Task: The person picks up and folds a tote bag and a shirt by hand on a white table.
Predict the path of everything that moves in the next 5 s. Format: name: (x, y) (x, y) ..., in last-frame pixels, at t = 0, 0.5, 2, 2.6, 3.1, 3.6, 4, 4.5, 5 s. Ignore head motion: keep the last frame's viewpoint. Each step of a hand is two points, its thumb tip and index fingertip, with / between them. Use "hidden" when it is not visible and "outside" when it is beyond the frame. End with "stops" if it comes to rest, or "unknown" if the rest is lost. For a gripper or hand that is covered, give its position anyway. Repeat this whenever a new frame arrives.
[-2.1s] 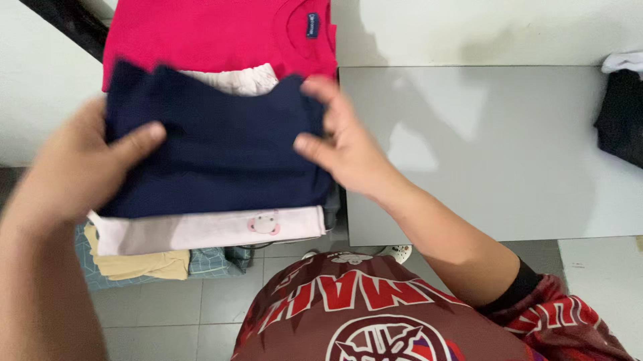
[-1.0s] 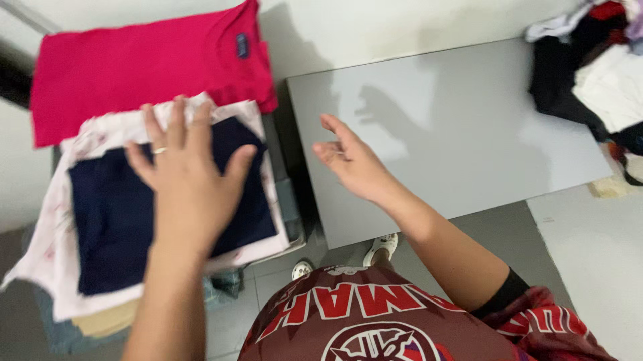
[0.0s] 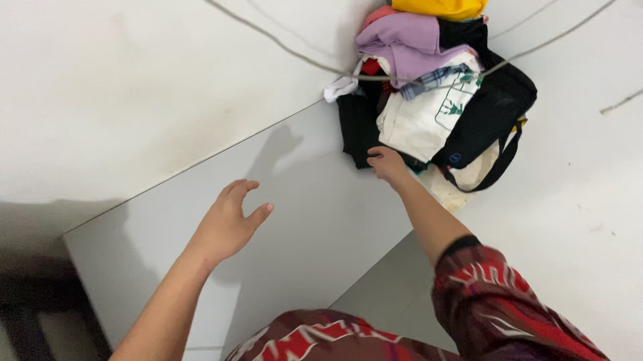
cream tote bag with green print: (427, 118) (442, 114) (225, 246) (202, 255) (171, 264) (184, 220) (227, 192) (199, 154) (203, 184)
left hand: (269, 206)/(254, 185) (263, 207)/(250, 196) (168, 259)/(167, 249) (212, 249)/(213, 235) (185, 231)/(208, 228) (30, 227)/(24, 206) (70, 218)/(67, 214) unknown
right hand: (368, 160)/(368, 152) (402, 148)/(393, 134) (291, 198)/(292, 195) (244, 224)/(243, 206) (205, 247)/(201, 215) (286, 137)/(281, 129) (318, 77)/(313, 74) (310, 42)/(309, 37) (326, 150)/(317, 144)

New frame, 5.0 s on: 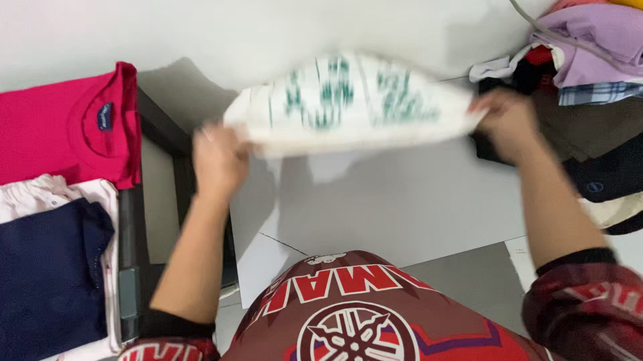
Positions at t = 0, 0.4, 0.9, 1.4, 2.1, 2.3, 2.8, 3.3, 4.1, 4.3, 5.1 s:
cream tote bag with green print: (347, 108) (346, 172) (349, 178) (353, 175) (348, 183) (348, 176) stops
left hand: (241, 145)/(244, 143) (265, 236)/(282, 220) (274, 254)/(284, 248) (323, 231)/(311, 202) (316, 217)/(309, 200) (328, 199)/(317, 171) (322, 183)/(313, 167) (299, 157)/(293, 148) (324, 165)/(324, 147) (320, 165)/(315, 145) (317, 199)/(305, 172)
right hand: (479, 123)/(473, 113) (443, 204)/(436, 200) (445, 216)/(442, 206) (344, 222)/(345, 200) (377, 203)/(387, 182) (331, 205)/(326, 181) (366, 177)/(366, 160) (389, 134)/(387, 124) (342, 161)/(338, 147) (341, 161)/(335, 145) (400, 159)/(406, 140)

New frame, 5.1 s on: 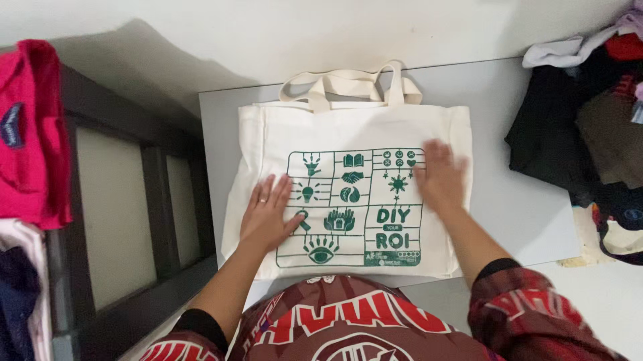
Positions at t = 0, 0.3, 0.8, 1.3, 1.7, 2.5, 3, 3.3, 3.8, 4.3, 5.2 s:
left hand: (305, 216)/(292, 179) (325, 234)/(319, 195) (312, 241)/(294, 205) (275, 250)/(255, 217) (268, 269)/(252, 242) (271, 268)/(251, 235) (269, 256)/(247, 224) (268, 259)/(246, 226) (271, 250)/(246, 227) (287, 224)/(267, 191) (273, 216)/(248, 185)
right hand: (411, 170)/(423, 146) (343, 219)/(347, 186) (372, 209)/(385, 183) (403, 205)/(421, 184) (249, 242)/(234, 227) (226, 159)/(215, 133) (343, 150)/(348, 126) (296, 225)/(291, 202) (366, 184)/(381, 157) (403, 205)/(419, 182) (425, 246)/(440, 237)

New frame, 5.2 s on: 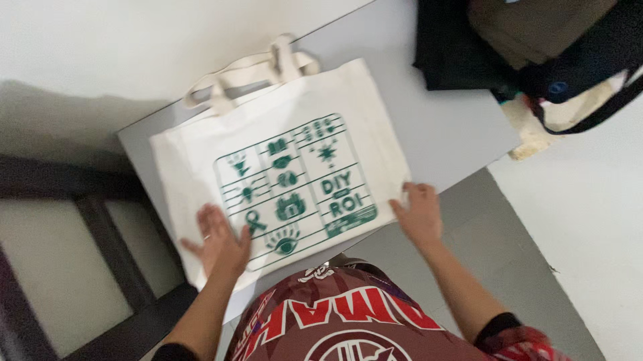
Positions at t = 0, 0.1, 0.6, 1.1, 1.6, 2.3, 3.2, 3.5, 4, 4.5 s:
cream tote bag with green print: (285, 178) (285, 178) (286, 176) (287, 186) (288, 190) (287, 189) (284, 197) (285, 196) (292, 192) (293, 190)
left hand: (246, 226)/(213, 207) (242, 232)/(206, 213) (332, 119)/(339, 103) (339, 81)/(336, 64) (323, 76)/(319, 67) (300, 117)/(305, 112) (278, 128)/(279, 131) (297, 116)/(319, 98) (371, 62)/(377, 49) (378, 206)/(395, 183)
right hand: (393, 200)/(404, 186) (389, 204)/(398, 191) (391, 211)/(397, 202) (393, 219)/(399, 210) (393, 226)/(399, 218) (396, 228)/(394, 219) (395, 234)/(393, 226) (397, 227)/(402, 221) (400, 222)/(407, 219) (405, 218)/(411, 203)

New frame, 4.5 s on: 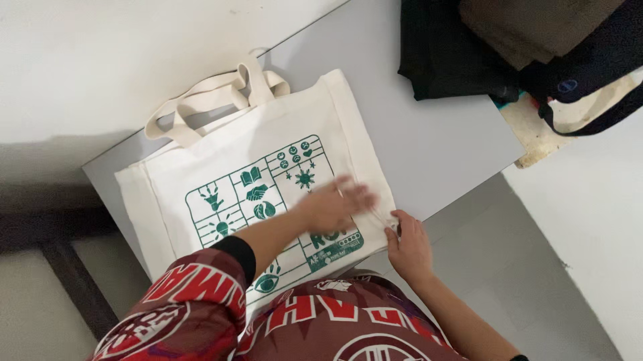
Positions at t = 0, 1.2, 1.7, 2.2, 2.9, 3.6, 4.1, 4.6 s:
cream tote bag with green print: (262, 208) (242, 212) (237, 208) (203, 144) (173, 122) (166, 133) (123, 101) (67, 122)
left hand: (356, 220)/(374, 193) (220, 330)/(218, 281) (176, 298)/(175, 285) outside outside (54, 120)/outside outside (20, 26)/outside
right hand: (388, 231)/(394, 214) (376, 225)/(382, 199) (374, 229)/(363, 221) (368, 39)/(375, 26) outside (78, 34)/outside (217, 116)/(220, 78) (269, 117)/(271, 100)

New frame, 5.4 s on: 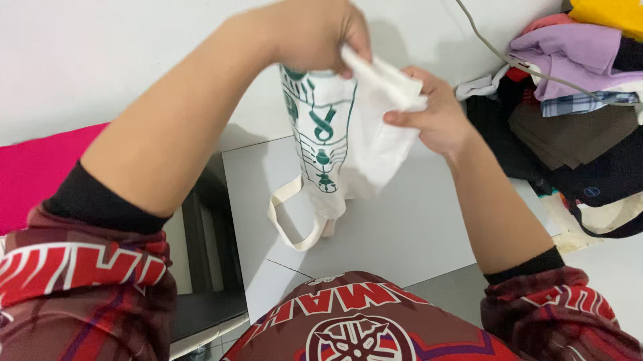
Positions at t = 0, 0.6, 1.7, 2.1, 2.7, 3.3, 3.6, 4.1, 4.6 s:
cream tote bag with green print: (347, 135) (352, 155) (341, 129) (340, 129) (332, 125) (371, 168) (359, 152) (348, 103) (373, 64)
left hand: (347, 81)/(362, 68) (286, 108)/(290, 99) (300, 75)/(322, 61) (301, 67)/(311, 64) (319, 48)/(324, 36) (363, 122)/(394, 36) (374, 92)/(372, 70) unknown
right hand: (384, 118)/(391, 83) (403, 141)/(395, 101) (405, 161)/(391, 123) (397, 152)/(396, 113) (347, 172)/(380, 121) (370, 108)/(386, 60) (369, 120)/(387, 71) (376, 176)/(374, 157) (469, 86)/(478, 76)

